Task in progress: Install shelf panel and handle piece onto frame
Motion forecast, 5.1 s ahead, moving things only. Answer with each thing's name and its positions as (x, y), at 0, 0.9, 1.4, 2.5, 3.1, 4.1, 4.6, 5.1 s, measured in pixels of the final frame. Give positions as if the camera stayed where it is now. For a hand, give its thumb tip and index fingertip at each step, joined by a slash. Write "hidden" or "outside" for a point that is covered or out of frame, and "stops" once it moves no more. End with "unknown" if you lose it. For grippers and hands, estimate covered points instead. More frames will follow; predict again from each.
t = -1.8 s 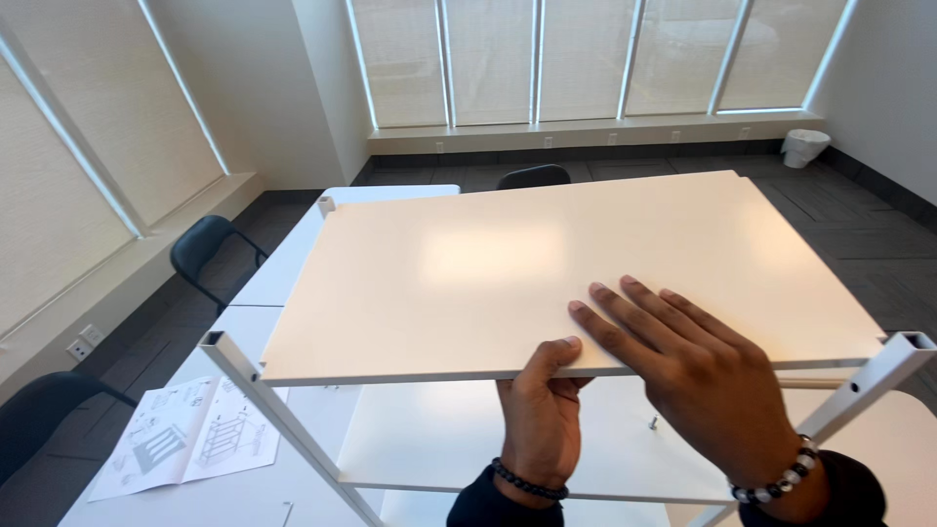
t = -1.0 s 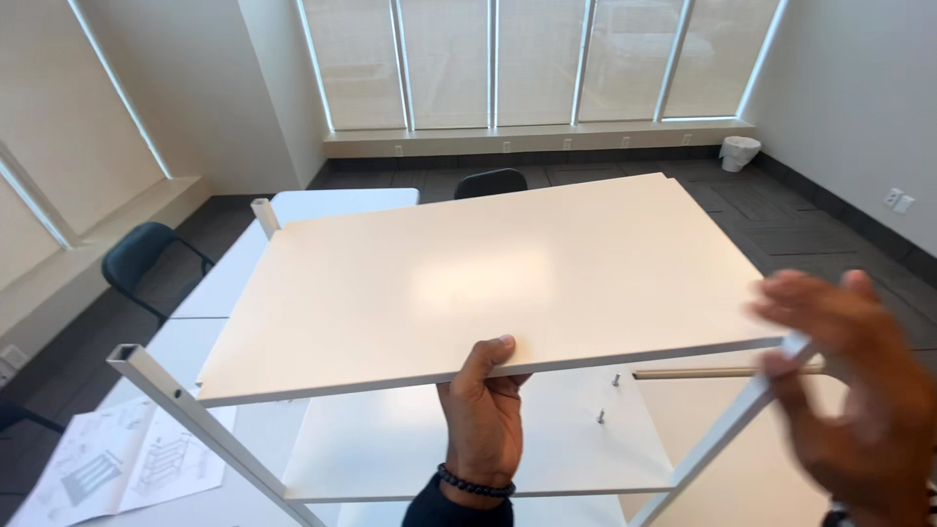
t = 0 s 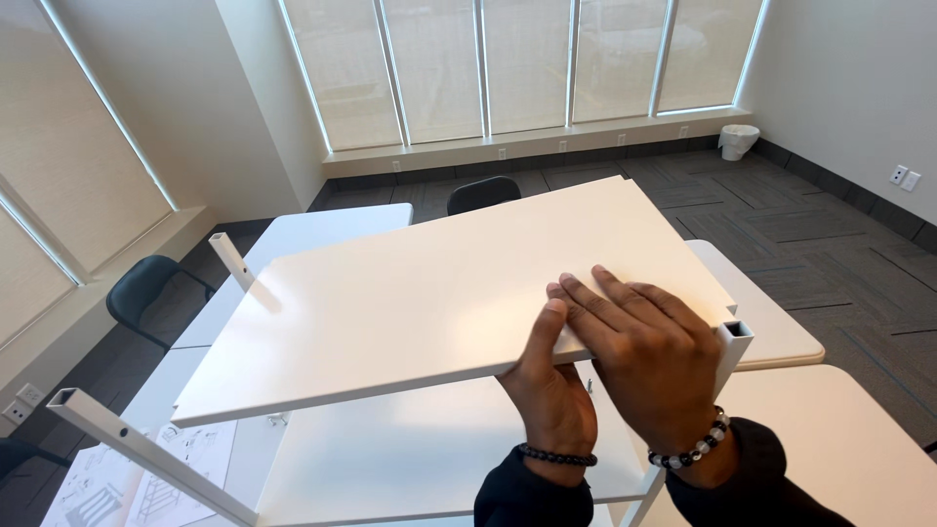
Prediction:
white shelf panel: (454, 305) (473, 306) (485, 295) (471, 301) (460, 307) (465, 312) (471, 314) (463, 314)
left hand: (559, 308)/(510, 286) (587, 329)/(528, 310) (575, 326)/(520, 305) (544, 344)/(514, 348) (551, 350)/(520, 351) (566, 366)/(506, 333) (572, 355)/(523, 333) (570, 361)/(512, 334)
right hand: (567, 305)/(555, 285) (717, 258)/(701, 217) (660, 236)/(638, 188) (607, 222)/(601, 178) (609, 269)/(620, 206) (620, 220)/(624, 197) (612, 225)/(616, 202) (609, 227)/(616, 193)

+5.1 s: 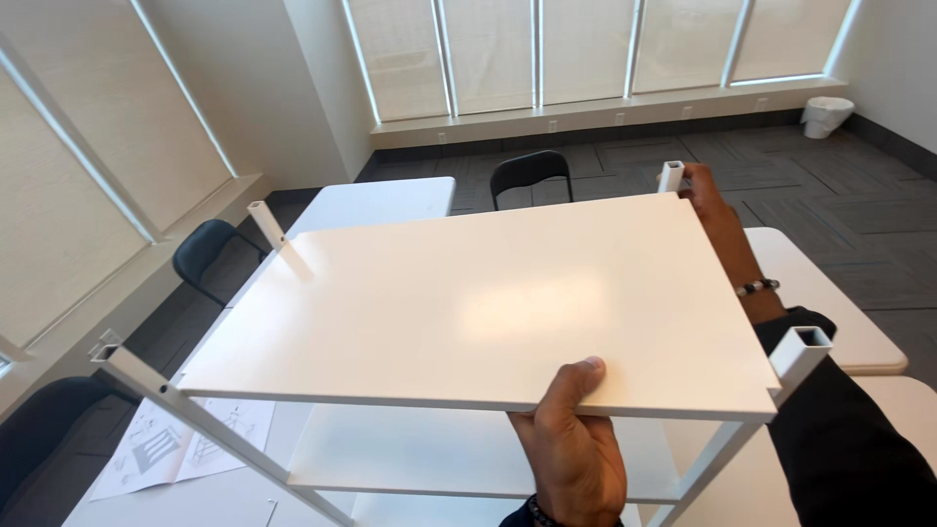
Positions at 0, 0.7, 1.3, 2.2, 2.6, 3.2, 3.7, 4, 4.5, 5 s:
white shelf panel: (483, 303) (484, 301) (473, 310) (489, 271) (481, 276) (472, 310) (453, 317) (455, 332) (449, 330) (443, 334)
left hand: (598, 365)/(537, 328) (601, 359)/(545, 324) (606, 366)/(549, 324) (629, 337)/(570, 282) (628, 329)/(568, 293) (616, 370)/(562, 329) (613, 373)/(565, 337) (606, 370)/(564, 339) (620, 371)/(583, 341) (645, 367)/(605, 334)
right hand: (660, 213)/(673, 174) (889, 352)/(867, 360) (667, 365)/(666, 302) (719, 344)/(689, 258) (708, 336)/(666, 264) (673, 377)/(669, 305) (678, 372)/(671, 316) (694, 379)/(681, 331) (703, 386)/(699, 354) (728, 399)/(697, 373)

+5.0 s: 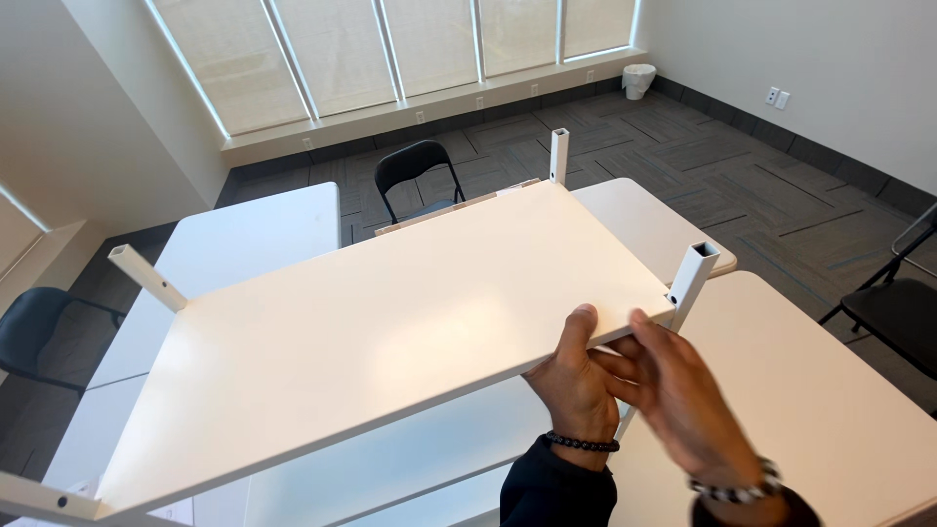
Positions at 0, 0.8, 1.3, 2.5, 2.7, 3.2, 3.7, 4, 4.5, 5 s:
white shelf panel: (392, 334) (415, 314) (370, 315) (425, 298) (416, 300) (407, 300) (406, 305) (403, 304) (407, 303) (413, 303)
small metal screw: hidden (655, 313) (558, 329) hidden hidden hidden (682, 310) hidden hidden hidden
left hand: (579, 310)/(539, 292) (535, 327)/(473, 312) (466, 360)/(408, 348) (578, 300)/(532, 293) (578, 298)/(530, 288) (580, 302)/(534, 293) (580, 304)/(536, 293) (580, 303)/(543, 303) (579, 303)/(537, 297) (576, 304)/(535, 299)
right hand: (645, 316)/(616, 303) (664, 310)/(631, 290) (563, 332)/(552, 325) (677, 303)/(679, 290) (688, 295)/(690, 286) (691, 303)/(699, 287) (683, 292)/(686, 287) (702, 286)/(680, 312) (692, 275)/(705, 319) (696, 285)/(684, 301)

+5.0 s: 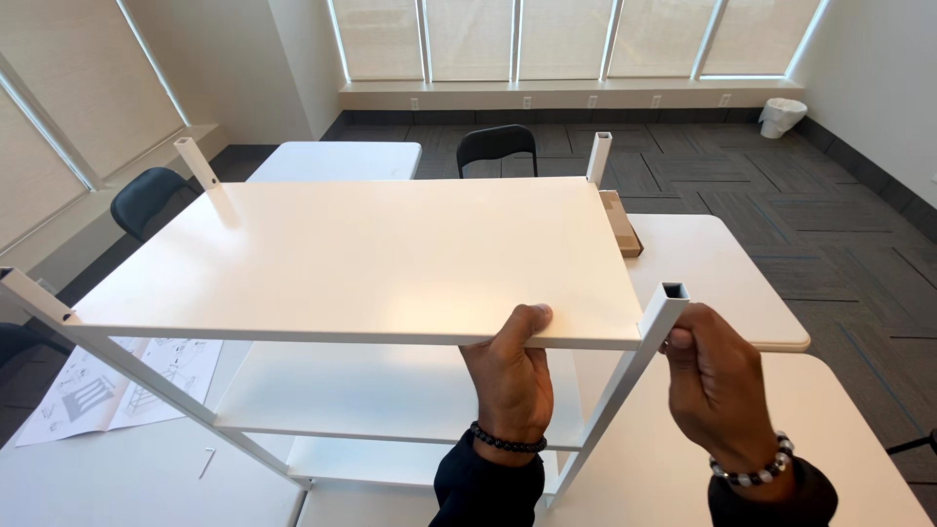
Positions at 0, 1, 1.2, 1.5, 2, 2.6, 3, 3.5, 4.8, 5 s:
left hand: (546, 310)/(507, 292) (544, 308)/(503, 299) (542, 309)/(502, 300) (562, 308)/(509, 285) (615, 306)/(556, 277) (614, 306)/(556, 286) (615, 308)/(556, 289) (612, 316)/(548, 289) (608, 311)/(548, 287) (607, 308)/(547, 286)
right hand: (681, 332)/(668, 347) (680, 321)/(667, 365) (687, 331)/(664, 348) (673, 334)/(659, 356) (671, 341)/(657, 331) (670, 332)/(657, 346) (669, 344)/(657, 327) (683, 324)/(671, 378) (666, 345)/(656, 336) (668, 333)/(662, 353)

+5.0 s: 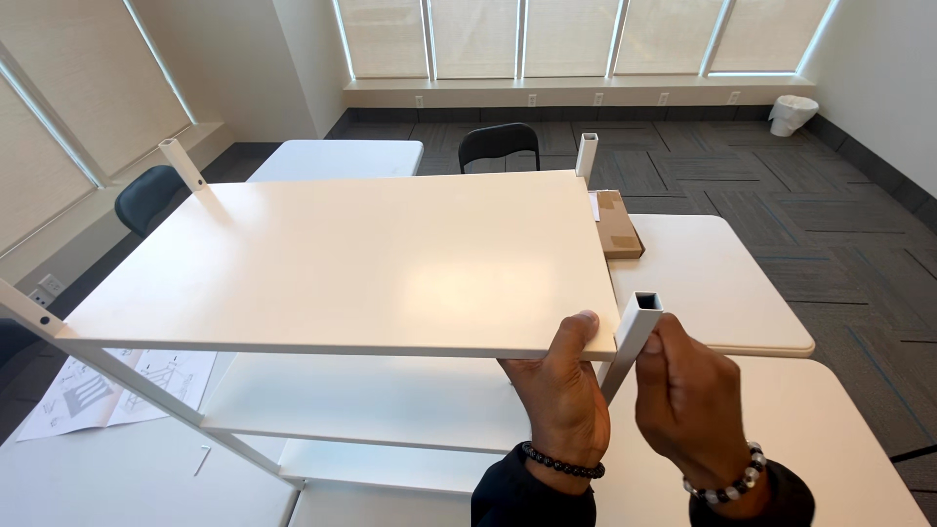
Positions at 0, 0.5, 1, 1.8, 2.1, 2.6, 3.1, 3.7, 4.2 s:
white shelf panel: (369, 261) (375, 259) (389, 261) (389, 261) (379, 276) (389, 282) (387, 286) (381, 295) (389, 292)
small metal screw: hidden hidden hidden (628, 199) (585, 178) (580, 179) (577, 184) stops
left hand: (589, 313)/(529, 289) (507, 352)/(475, 316) (539, 384)/(542, 344) (528, 141)/(506, 157) (553, 137)/(508, 193) (544, 185)/(520, 217) (533, 153)/(500, 201) stops
right hand: (652, 340)/(648, 359) (607, 322)/(606, 356) (574, 341)/(569, 349) (633, 198)/(632, 198) (592, 179)/(596, 178) (586, 187)/(589, 177) (573, 187)/(582, 176) (571, 183)/(577, 181) (575, 179)/(580, 178)

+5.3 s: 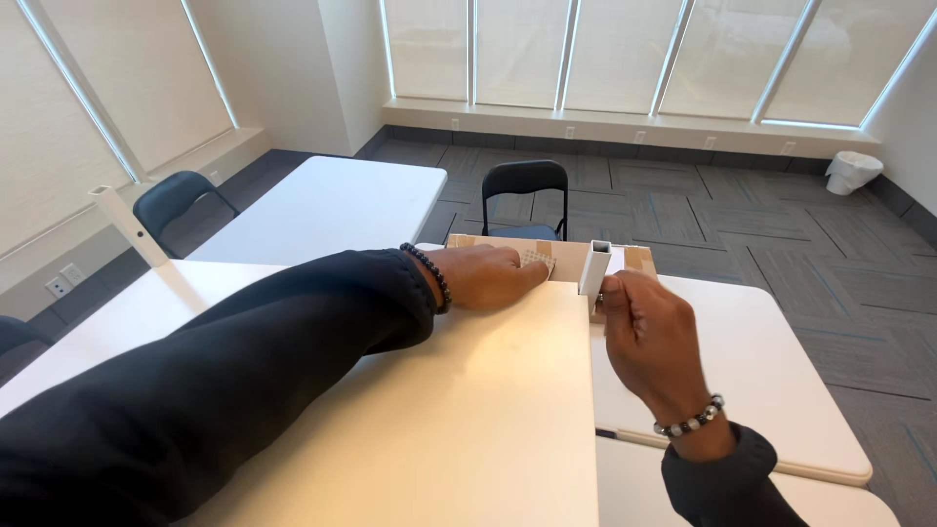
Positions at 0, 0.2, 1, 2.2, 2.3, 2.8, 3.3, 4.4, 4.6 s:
white shelf panel: (344, 403) (343, 407) (329, 413) (331, 409) (328, 410) (324, 410) (321, 410) (306, 412) (306, 412)
left hand: (553, 249)/(516, 291) (557, 258)/(524, 295) (563, 253)/(539, 288) (566, 256)/(543, 288) (565, 256)/(541, 288) (566, 255)/(543, 295) (567, 258)/(545, 293) (570, 313)/(569, 296) (569, 417)/(572, 392)
right hand: (610, 276)/(602, 312) (623, 273)/(602, 338) (612, 276)/(595, 308) (624, 282)/(603, 314) (612, 292)/(602, 301) (624, 285)/(609, 310) (624, 279)/(606, 331) (638, 303)/(621, 381) (729, 399)/(697, 480)

